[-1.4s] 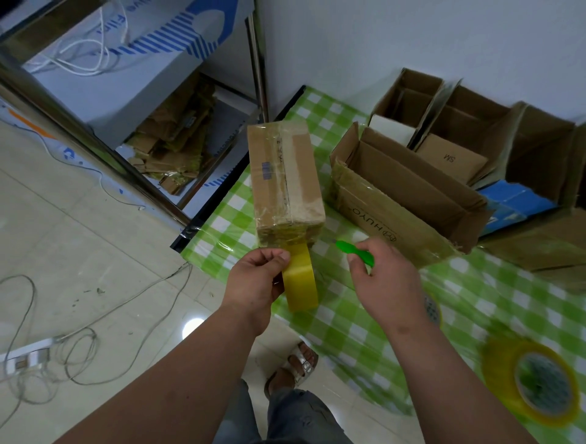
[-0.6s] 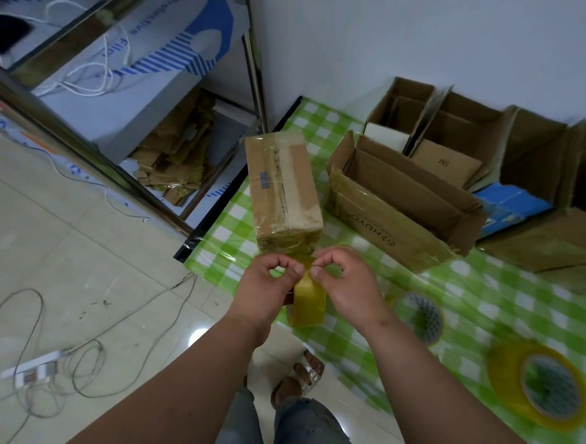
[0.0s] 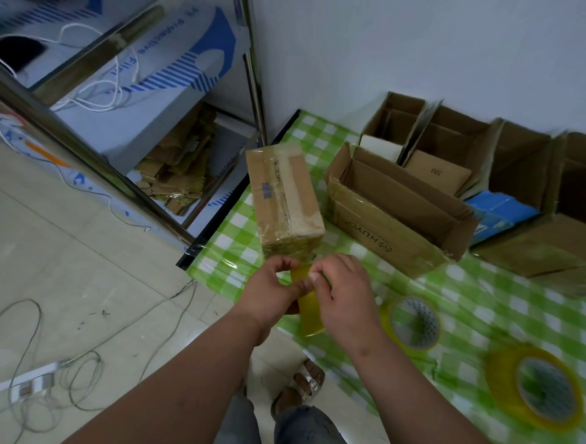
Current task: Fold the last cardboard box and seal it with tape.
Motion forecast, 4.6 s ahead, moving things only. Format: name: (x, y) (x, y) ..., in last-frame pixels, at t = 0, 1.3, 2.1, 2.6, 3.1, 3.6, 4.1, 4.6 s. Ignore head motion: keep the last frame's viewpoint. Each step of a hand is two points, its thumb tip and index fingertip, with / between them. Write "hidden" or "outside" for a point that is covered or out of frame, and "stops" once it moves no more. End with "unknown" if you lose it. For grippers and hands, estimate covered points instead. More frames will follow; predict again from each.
yellow packing tape roll: (309, 300) (314, 294) (324, 285) (329, 287) (327, 289) (340, 315) (334, 285) (342, 258)
left hand: (314, 280)/(303, 266) (297, 264)/(301, 262) (307, 251)/(294, 211) (285, 258)/(283, 220) (292, 242)/(292, 207) (333, 277)/(327, 281) (293, 239)/(292, 249) (253, 214)/(255, 228)
right hand: (315, 274)/(313, 278) (316, 279)/(312, 267) (335, 267)/(334, 256) (340, 271)/(337, 259) (339, 268)/(338, 255) (340, 259)/(340, 251) (330, 298)/(332, 292) (332, 252)/(352, 258)

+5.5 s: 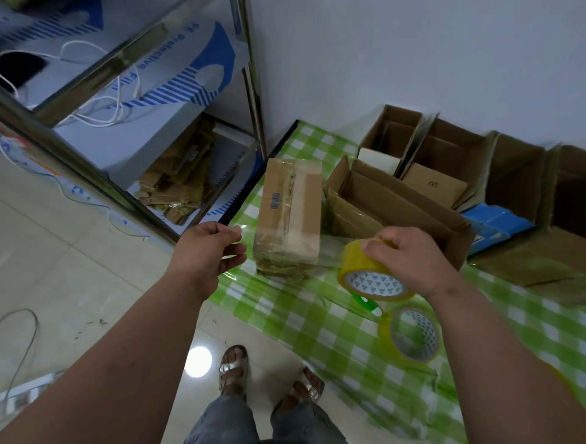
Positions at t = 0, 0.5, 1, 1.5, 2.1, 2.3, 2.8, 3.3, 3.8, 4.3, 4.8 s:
taped brown cardboard box: (290, 216) (290, 216) (290, 216) (289, 214) (287, 212) (290, 212) (290, 211) (291, 212) (291, 213) (288, 210) (288, 204)
yellow packing tape roll: (375, 271) (359, 279) (343, 273) (331, 267) (323, 260) (325, 261) (329, 263) (333, 265) (334, 265) (323, 261) (308, 267)
left hand: (237, 231)/(235, 236) (245, 243)/(242, 248) (251, 238)/(245, 239) (255, 244)/(250, 249) (263, 251)/(247, 248) (275, 259)/(249, 252) (275, 255)/(249, 252) (259, 253)/(251, 258) (254, 256)/(257, 259) (258, 248)/(258, 261) (283, 236)/(253, 235)
right hand: (359, 240)/(370, 258) (339, 247)/(359, 265) (326, 247)/(346, 259) (319, 258)/(326, 258) (298, 260)/(326, 265) (285, 265)/(317, 258) (295, 259)/(322, 259) (319, 260)/(319, 262) (306, 266)/(323, 266) (297, 259)/(317, 262) (307, 273)/(301, 260)

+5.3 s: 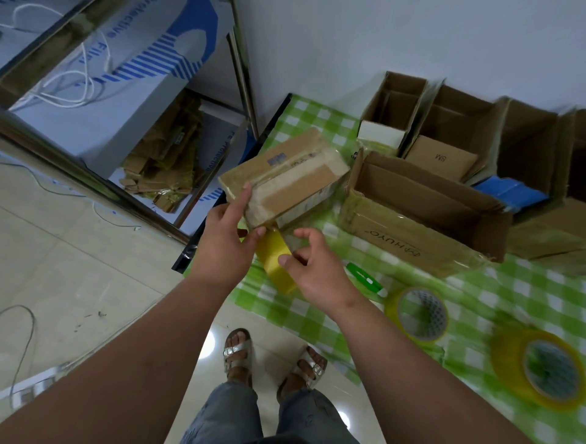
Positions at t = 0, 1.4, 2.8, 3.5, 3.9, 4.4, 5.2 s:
yellow packing tape roll: (277, 261) (282, 284) (282, 284) (281, 283) (282, 283) (281, 282) (269, 277)
green box cutter: (365, 279) (355, 269) (283, 238) (272, 235) (285, 232) (315, 247) (330, 245)
left hand: (263, 227)/(247, 180) (263, 255)/(263, 254) (269, 248)/(267, 253) (272, 253)/(265, 256) (269, 253)/(263, 253) (270, 253)/(264, 254) (238, 224)/(208, 219)
right hand: (279, 254)/(289, 233) (362, 279)/(364, 260) (282, 240)/(277, 233) (279, 238)/(274, 233) (298, 233)/(289, 228) (331, 268)/(318, 237) (258, 241)/(259, 248)

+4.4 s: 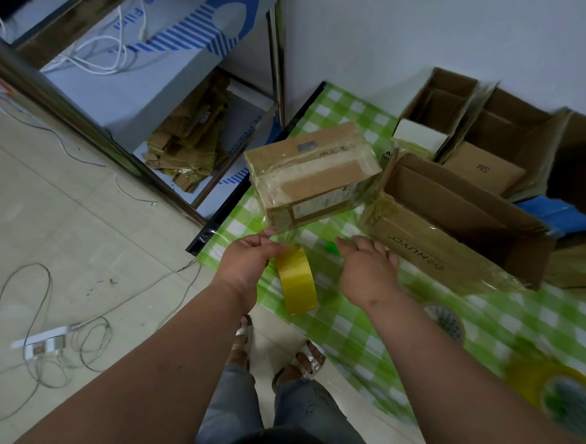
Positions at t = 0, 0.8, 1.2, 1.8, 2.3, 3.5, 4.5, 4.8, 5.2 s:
taped brown cardboard box: (313, 175) (313, 175) (313, 174) (310, 172) (311, 172) (318, 167) (301, 211) (301, 213) (307, 198)
yellow packing tape roll: (296, 279) (284, 273) (290, 277) (293, 274) (290, 267) (297, 255) (334, 319) (312, 324) (334, 312)
green box cutter: (334, 248) (354, 250) stops
left hand: (287, 248)/(282, 249) (258, 215)/(228, 205) (277, 212)/(277, 179) (276, 217)/(273, 180) (263, 210)/(276, 172) (299, 198)/(270, 160) (249, 202)/(304, 156) (282, 184)/(314, 159) (291, 249)/(323, 206)
right hand: (347, 270)/(336, 237) (277, 234)/(277, 242) (283, 240)/(282, 242) (296, 243)/(296, 244) (300, 235)/(299, 237) (300, 227)/(301, 230) (345, 270)/(348, 272) (329, 279)/(333, 283) (345, 274)/(347, 277)

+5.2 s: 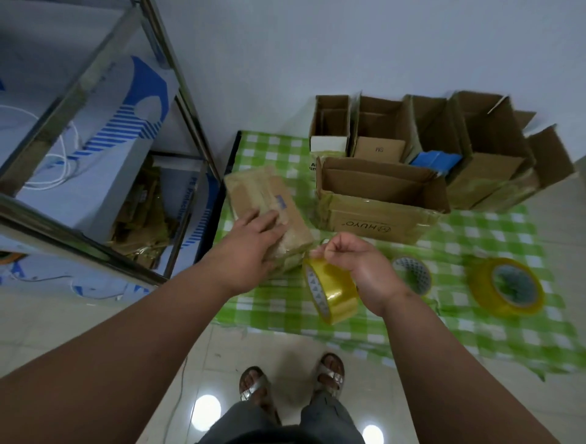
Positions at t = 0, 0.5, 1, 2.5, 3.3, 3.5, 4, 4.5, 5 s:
taped brown cardboard box: (269, 218) (258, 210) stops
yellow packing tape roll: (330, 289) (312, 292) (311, 298) (324, 249) (337, 240) (337, 241) (318, 249) (309, 246) (302, 244)
left hand: (274, 263)/(284, 219) (286, 230)/(287, 235) (283, 249)/(278, 259) (205, 233)/(208, 238) (201, 236)/(200, 244) (204, 237)/(201, 248) (222, 242)/(218, 256) (220, 246)/(221, 243) (224, 252)/(226, 242)
right hand: (323, 258)/(326, 257) (298, 258)/(302, 258) (286, 255)/(286, 256) (305, 233)/(320, 240) (313, 219)/(328, 229) (312, 220)/(326, 229) (295, 232)/(314, 241) (292, 230)/(306, 233) (289, 244)/(290, 244)

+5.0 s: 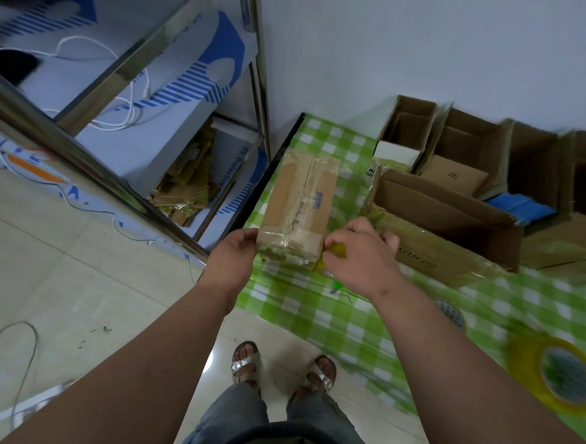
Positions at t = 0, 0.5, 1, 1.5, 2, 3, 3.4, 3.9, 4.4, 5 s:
taped brown cardboard box: (299, 207) (301, 209) (302, 206) (310, 205) (303, 203) (318, 201) (322, 199) (321, 196) stops
yellow packing tape roll: (336, 257) (336, 261) (334, 259) hidden hidden (310, 263) (307, 268) (297, 267) (298, 277) (299, 277)
left hand: (255, 240)/(260, 229) (263, 252)/(260, 246) (269, 244)/(259, 246) (292, 243)/(267, 223) (277, 242)/(258, 232) (257, 213)/(257, 223) (297, 240)/(262, 195) (293, 228)/(279, 182) (292, 224)/(277, 179) (293, 256)/(281, 246)
right hand: (322, 253)/(323, 253) (318, 269)/(328, 257) (308, 261)/(330, 261) (301, 252)/(336, 262) (297, 259)/(328, 261) (297, 264)/(304, 259) (291, 268)/(298, 248) (303, 273)/(300, 281) (302, 279)/(302, 288) (330, 282)/(321, 271)

